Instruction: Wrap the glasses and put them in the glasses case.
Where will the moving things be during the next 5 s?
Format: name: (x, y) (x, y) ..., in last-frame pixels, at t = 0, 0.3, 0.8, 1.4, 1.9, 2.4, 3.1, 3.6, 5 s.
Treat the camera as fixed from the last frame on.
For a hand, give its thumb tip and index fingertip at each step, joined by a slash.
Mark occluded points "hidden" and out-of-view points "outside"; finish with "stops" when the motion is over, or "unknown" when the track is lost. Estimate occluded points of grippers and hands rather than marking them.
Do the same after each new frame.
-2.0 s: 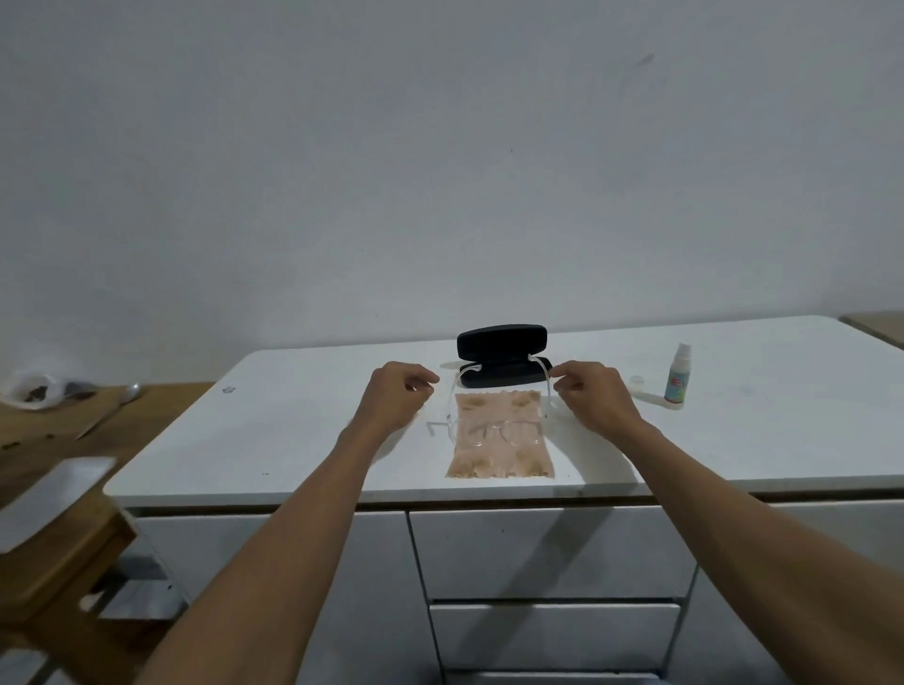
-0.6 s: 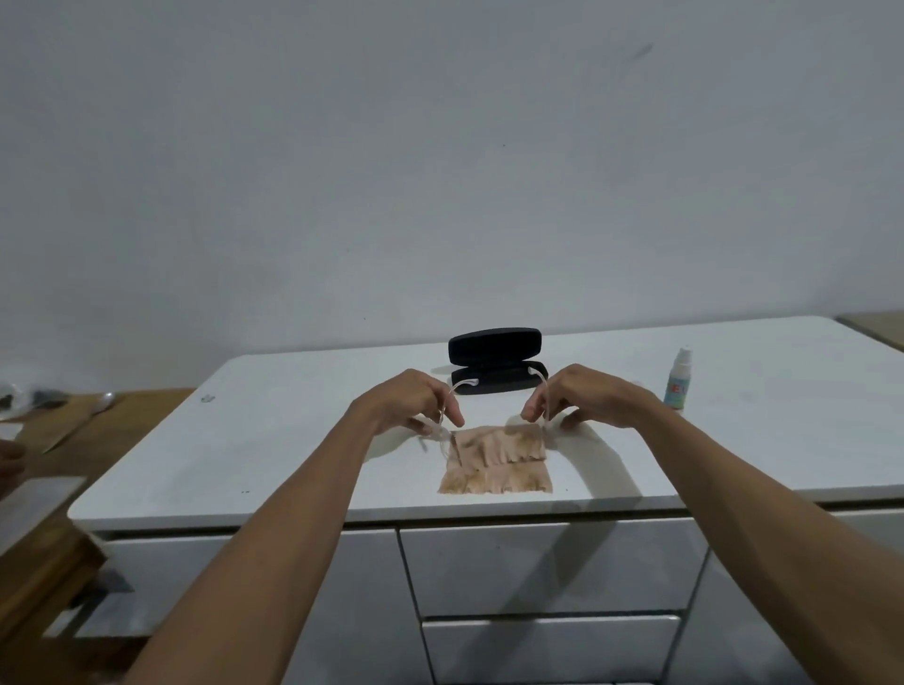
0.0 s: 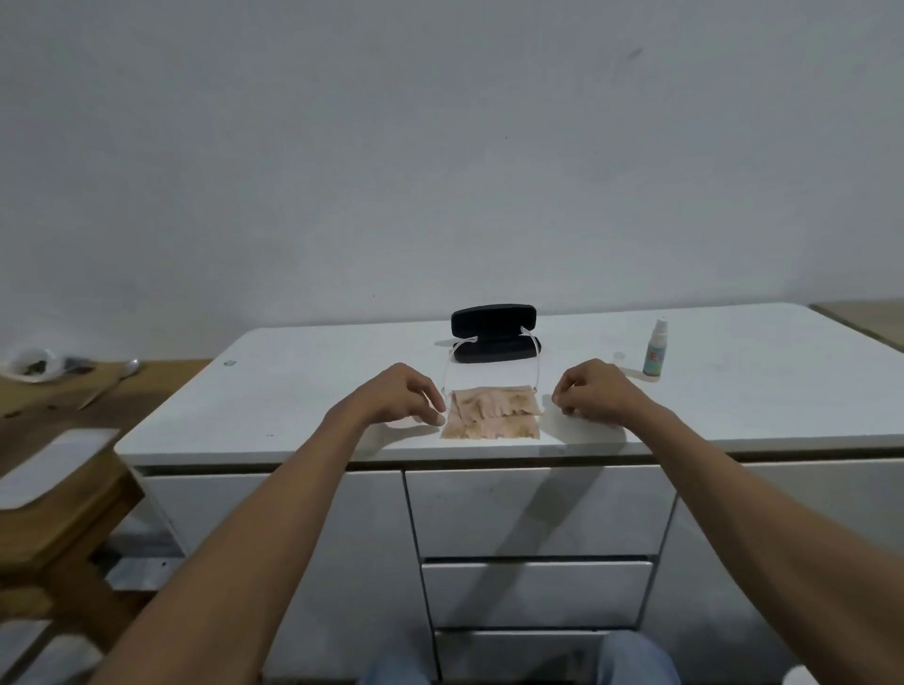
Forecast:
clear-framed glasses: (493, 398) (493, 398) (493, 398) (492, 394) (493, 393) (494, 392) (486, 392) (484, 392) (495, 330)
peach cleaning cloth: (492, 412) (493, 413) (491, 399) (492, 400) (490, 400) (490, 400) (490, 400) (484, 401) (495, 336)
left hand: (438, 423)/(439, 413) (446, 435)/(452, 429) (447, 400)/(450, 403) (430, 392)/(431, 389) (443, 377)/(451, 371) (457, 389)/(473, 382) (455, 375)/(458, 366) (461, 416)/(467, 387) (476, 348)/(481, 322)
right hand: (562, 401)/(556, 407) (529, 436)/(525, 426) (535, 388)/(528, 392) (547, 383)/(549, 375) (539, 358)/(536, 355) (522, 364)/(517, 357) (515, 380)/(502, 368) (504, 414)/(499, 383) (518, 344)/(510, 318)

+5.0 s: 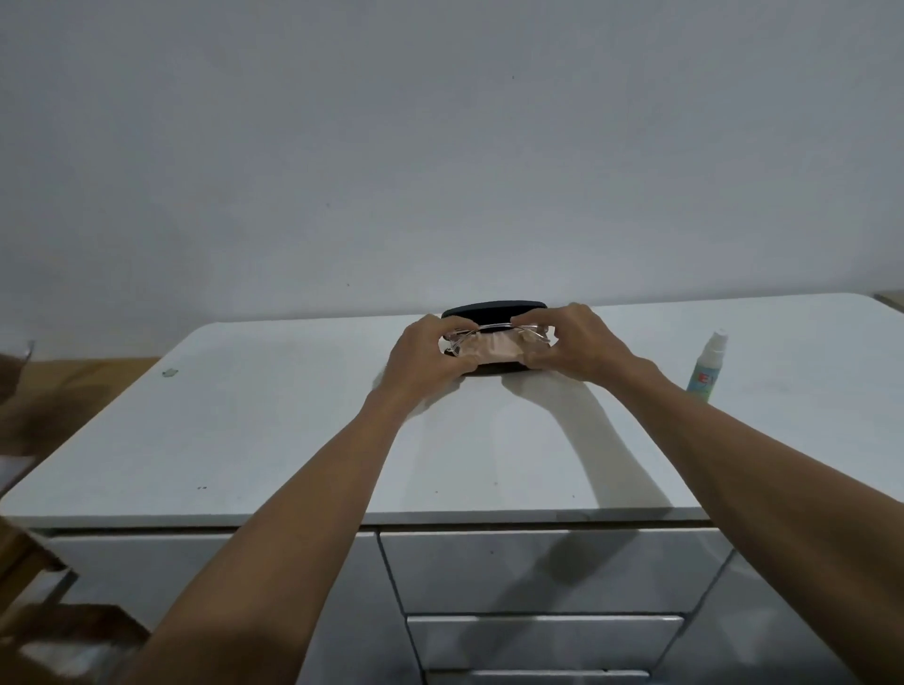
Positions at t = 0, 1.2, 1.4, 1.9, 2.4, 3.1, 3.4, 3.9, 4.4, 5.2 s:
black glasses case: (496, 326) (496, 326) (496, 326) (496, 326) (496, 326) (496, 326) (496, 326) (494, 341) (495, 350) (496, 352)
left hand: (473, 363)/(479, 328) (464, 360)/(461, 346) (465, 370)/(468, 367) (460, 367)/(450, 362) (457, 364)/(459, 358) (442, 344)/(447, 332) (454, 303)/(451, 302) (451, 318)/(455, 319) (453, 355)/(451, 338) (464, 369)/(450, 355)
right hand: (526, 356)/(515, 322) (524, 355)/(514, 340) (530, 370)/(523, 366) (537, 362)/(528, 352) (538, 363)/(526, 361) (536, 328)/(539, 318) (526, 302)/(531, 296) (530, 316)/(531, 319) (534, 355)/(534, 345) (530, 362)/(538, 352)

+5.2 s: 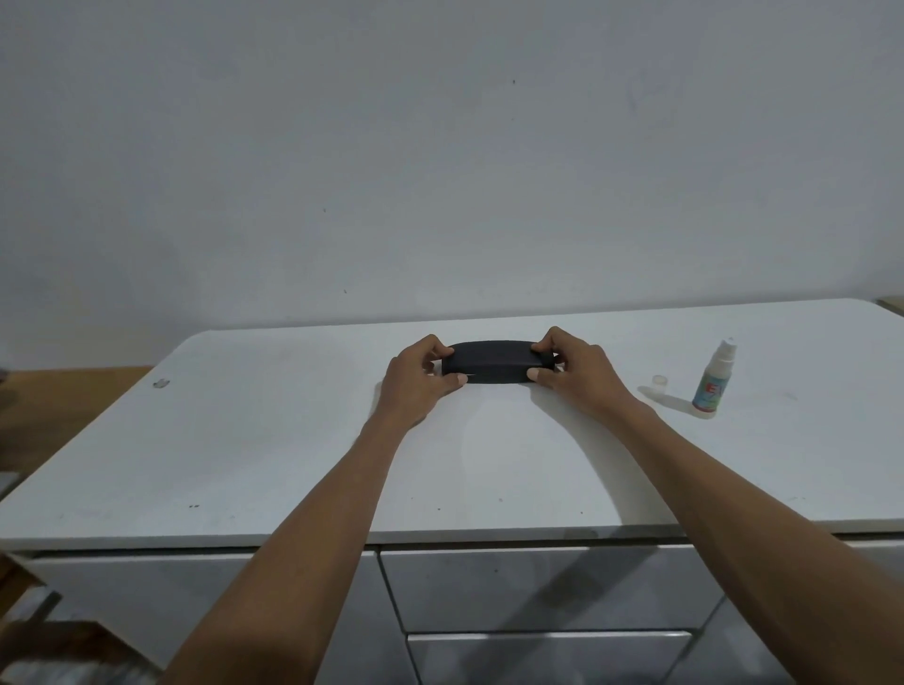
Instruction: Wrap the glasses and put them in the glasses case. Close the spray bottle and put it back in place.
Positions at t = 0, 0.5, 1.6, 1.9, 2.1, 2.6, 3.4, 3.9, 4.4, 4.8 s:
black glasses case: (497, 362) (497, 360) (490, 337) (484, 316) stops
small spray bottle: (715, 377) (715, 377) (715, 377) (715, 377) (715, 377) (715, 377) (717, 374) (713, 369) (714, 367) (701, 362)
small clear bottle cap: (660, 383) (660, 383) (660, 383) (660, 383) (660, 383) (664, 385) (671, 387) (726, 328) (718, 339) (706, 333)
left hand: (465, 379)/(451, 364) (463, 374)/(448, 362) (466, 354)/(458, 323) (463, 330)/(455, 307) (461, 332)/(453, 305) (531, 316)/(520, 288) (662, 394)/(681, 386) (738, 333)/(730, 321) (733, 363)/(711, 324) (554, 363)/(524, 345)
right hand: (533, 371)/(541, 361) (534, 366)/(540, 356) (520, 349)/(532, 333) (510, 328)/(520, 313) (509, 331)/(521, 316) (545, 284)/(551, 262) (700, 393)/(716, 373) (698, 383)/(708, 373) (700, 385)/(708, 376) (689, 379)/(696, 369)

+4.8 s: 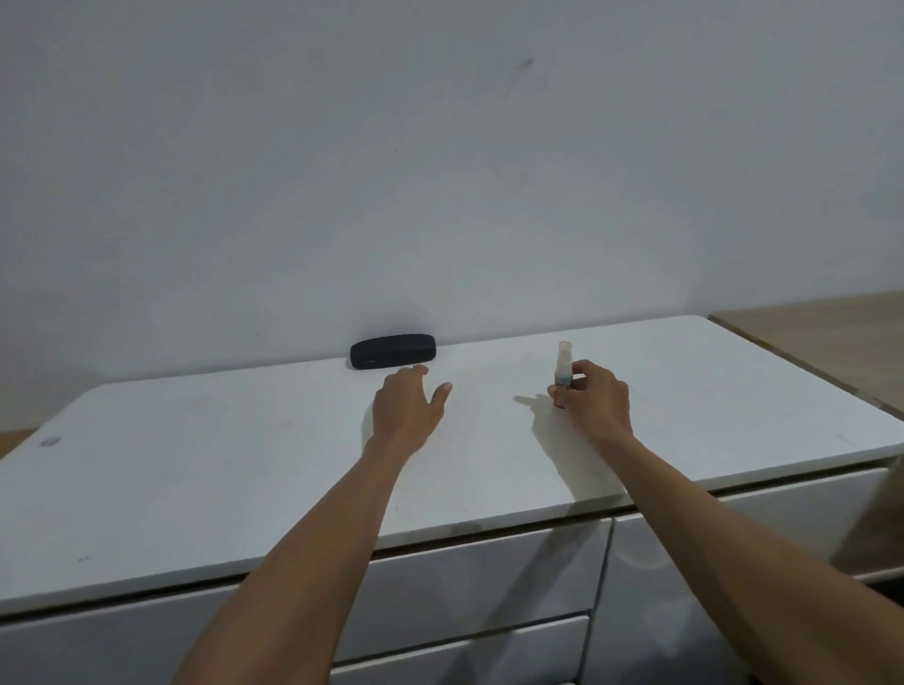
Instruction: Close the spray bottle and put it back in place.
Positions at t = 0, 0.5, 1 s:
small spray bottle: (564, 371) (461, 333) (449, 328)
small clear bottle cap: (565, 347) (465, 313) (453, 308)
left hand: (446, 383)/(423, 371) (436, 395)/(398, 375) (437, 394)/(397, 371)
right hand: (554, 387)/(560, 378) (452, 346)/(460, 338) (439, 339)/(455, 327)

